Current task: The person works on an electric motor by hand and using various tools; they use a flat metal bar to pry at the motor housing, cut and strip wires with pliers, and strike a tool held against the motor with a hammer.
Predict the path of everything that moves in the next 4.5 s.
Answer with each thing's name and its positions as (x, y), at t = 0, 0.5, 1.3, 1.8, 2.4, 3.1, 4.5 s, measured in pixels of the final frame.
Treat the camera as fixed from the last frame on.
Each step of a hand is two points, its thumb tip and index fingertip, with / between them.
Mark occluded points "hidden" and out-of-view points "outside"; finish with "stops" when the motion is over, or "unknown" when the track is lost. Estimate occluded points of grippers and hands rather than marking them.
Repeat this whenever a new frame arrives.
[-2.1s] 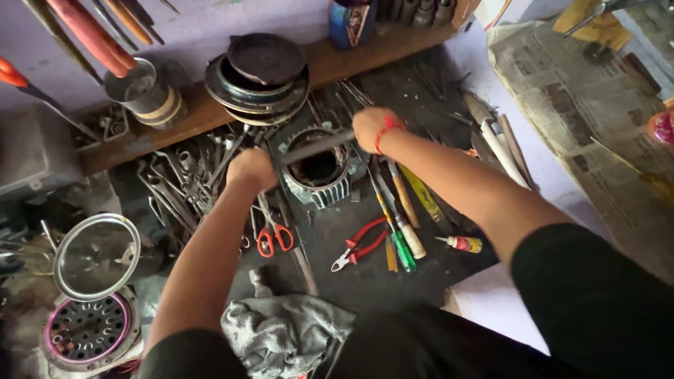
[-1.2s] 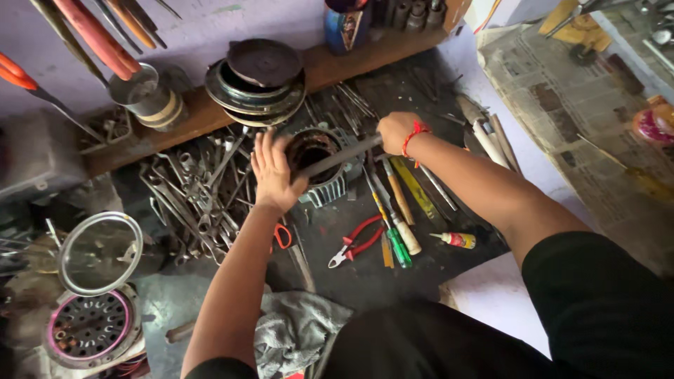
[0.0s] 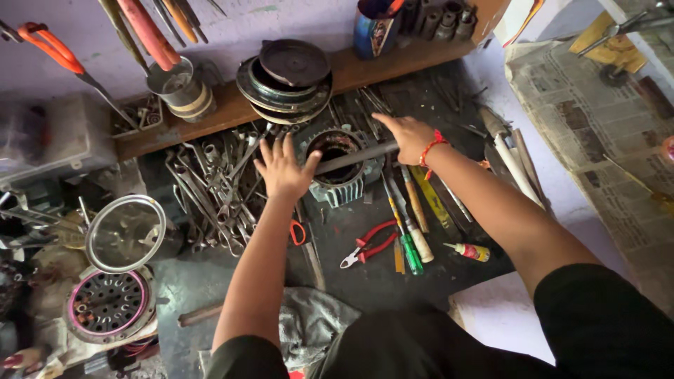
long flat metal file: (352, 159) (355, 164) (332, 131) (345, 179) (338, 160) (335, 145) (333, 137)
left hand: (319, 153)/(285, 132) (324, 171)/(287, 140) (283, 144)/(280, 144) (296, 201)/(291, 199) (285, 181)/(283, 181) (290, 171)/(285, 165) (284, 157)/(281, 153)
right hand: (405, 157)/(377, 113) (403, 156)/(403, 152) (380, 120)/(382, 122) (396, 165)/(398, 166) (386, 148)/(389, 150) (383, 129)/(385, 132) (382, 123)/(384, 126)

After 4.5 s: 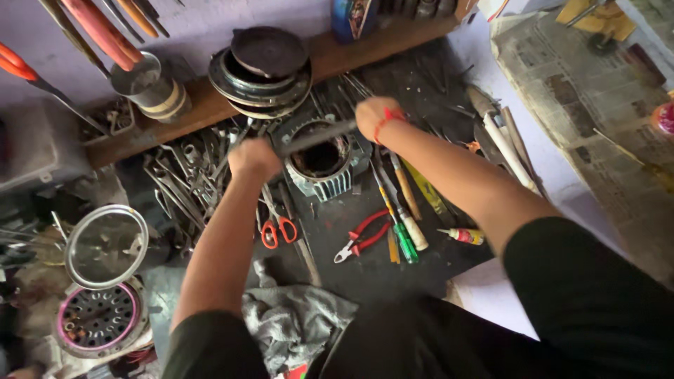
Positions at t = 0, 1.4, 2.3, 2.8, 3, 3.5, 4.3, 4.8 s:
long flat metal file: (318, 138) (329, 180) (318, 129) (332, 169) (318, 131) (320, 154) (314, 134) (325, 149)
left hand: (269, 163)/(265, 159) (281, 204)/(280, 200) (270, 154)/(268, 153) (284, 198)/(281, 194) (265, 157)/(263, 150) (273, 186)/(269, 180) (268, 160)/(265, 157) (277, 179)/(273, 177)
right hand: (367, 119)/(369, 121) (378, 164)/(380, 161) (366, 116)/(367, 116) (376, 162)/(377, 158) (367, 119)/(368, 120) (364, 137)/(366, 137) (360, 117)/(361, 119) (371, 133)/(372, 134)

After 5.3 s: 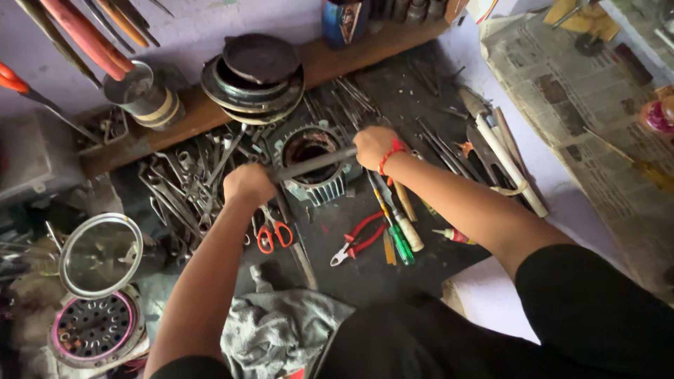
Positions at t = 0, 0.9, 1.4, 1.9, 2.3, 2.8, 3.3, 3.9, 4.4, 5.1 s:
blue-grey finned electric motor housing: (315, 163) (325, 163) (327, 163) (302, 161) (307, 156) (312, 166) (315, 177) (339, 190) (287, 176) (355, 156)
long flat metal file: (316, 162) (434, 172) (392, 136) (386, 140) stops
left hand: (265, 188)/(262, 183) (295, 153)/(269, 125) (296, 141)/(288, 152) (275, 163)/(268, 175) (292, 171)/(277, 186) (304, 129)/(285, 125) (295, 166)/(283, 159) (338, 168)/(335, 155) (268, 189)/(260, 184) (368, 172)/(355, 141)
right hand: (363, 150)/(363, 149) (456, 206)/(458, 206) (398, 165)/(403, 158) (315, 140)/(323, 127) (308, 129)/(310, 118) (305, 134)/(313, 131) (315, 157)/(319, 146) (372, 199)/(367, 179) (295, 153)/(290, 145) (390, 175)/(376, 164)

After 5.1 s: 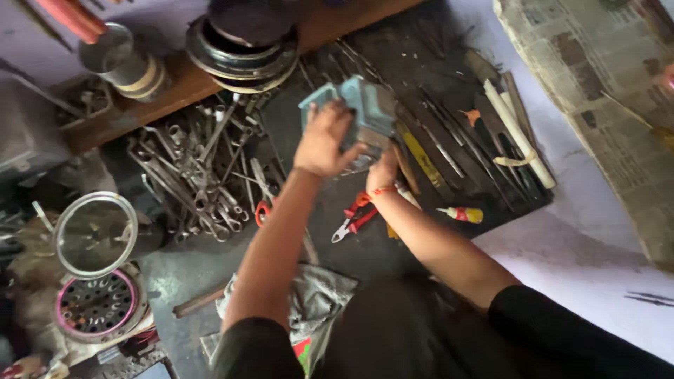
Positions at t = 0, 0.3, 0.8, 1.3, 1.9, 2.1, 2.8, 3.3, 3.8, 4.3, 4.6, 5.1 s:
blue-grey finned electric motor housing: (348, 126) (298, 127) (301, 128) (317, 140) (309, 133) stops
small dark piece of sandpaper: hidden hidden hidden hidden hidden hidden hidden hidden hidden (277, 172) (281, 183) (320, 201)
left hand: (361, 144)/(347, 110) (294, 161)/(276, 131) (296, 145)/(266, 115) (325, 122)/(297, 83) (323, 123)/(289, 76) (320, 123)/(287, 77) (318, 121)/(285, 77) (317, 126)/(290, 74) (280, 182)/(276, 174) (294, 192)/(280, 175) (294, 194)/(278, 182) (327, 214)/(308, 196)
right hand: (386, 145)/(371, 133) (334, 134)/(328, 112) (335, 125)/(327, 108) (408, 157)/(407, 141) (422, 156)/(415, 141) (428, 158)/(423, 149) (417, 149)/(426, 127) (397, 165)/(398, 149) (390, 182)/(406, 155) (391, 184)/(406, 155) (375, 198)/(378, 170) (331, 235)/(321, 201)

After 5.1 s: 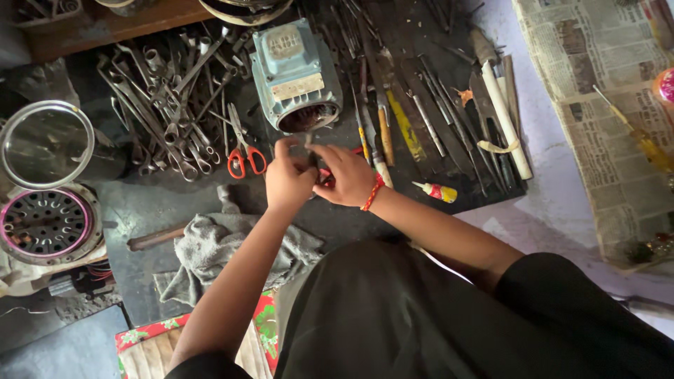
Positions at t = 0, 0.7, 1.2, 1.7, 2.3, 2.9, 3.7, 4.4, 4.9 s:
small dark piece of sandpaper: (306, 151) (312, 161) (308, 119) hidden hidden hidden hidden hidden hidden
left hand: (311, 167)/(294, 144) (312, 168)/(306, 155) (302, 124)/(297, 104) (325, 76)/(304, 35) (324, 55)/(299, 16) (324, 51)/(298, 11) (317, 51)/(288, 14) stops
right hand: (314, 187)/(309, 149) (323, 179)/(324, 169) (308, 150)/(311, 115) (303, 125)/(298, 111) (306, 142)/(300, 116) (308, 144)/(299, 120) (286, 125)/(297, 127) (302, 134)/(300, 125) (303, 138)/(302, 120)

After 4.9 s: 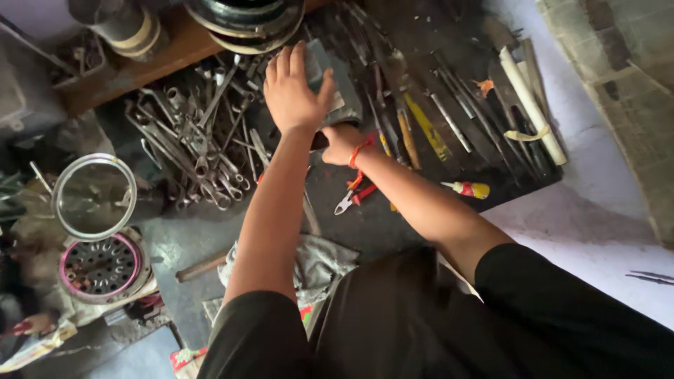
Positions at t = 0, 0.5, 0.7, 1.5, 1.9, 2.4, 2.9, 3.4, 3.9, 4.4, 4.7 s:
long flat metal file: (393, 80) (393, 80) (393, 80) (393, 80) (393, 80) (393, 80) (393, 80) (396, 76) (412, 91) (375, 163) (342, 136)
right hand: (325, 156)/(321, 137) (330, 159)/(318, 133) (322, 155)/(320, 146) (337, 182)/(319, 134) (335, 171)/(319, 128) (338, 163)/(332, 145) (340, 148)/(332, 140) (400, 105)/(402, 86) (410, 116)/(412, 96) (414, 201)/(404, 176) (342, 149)/(336, 130)

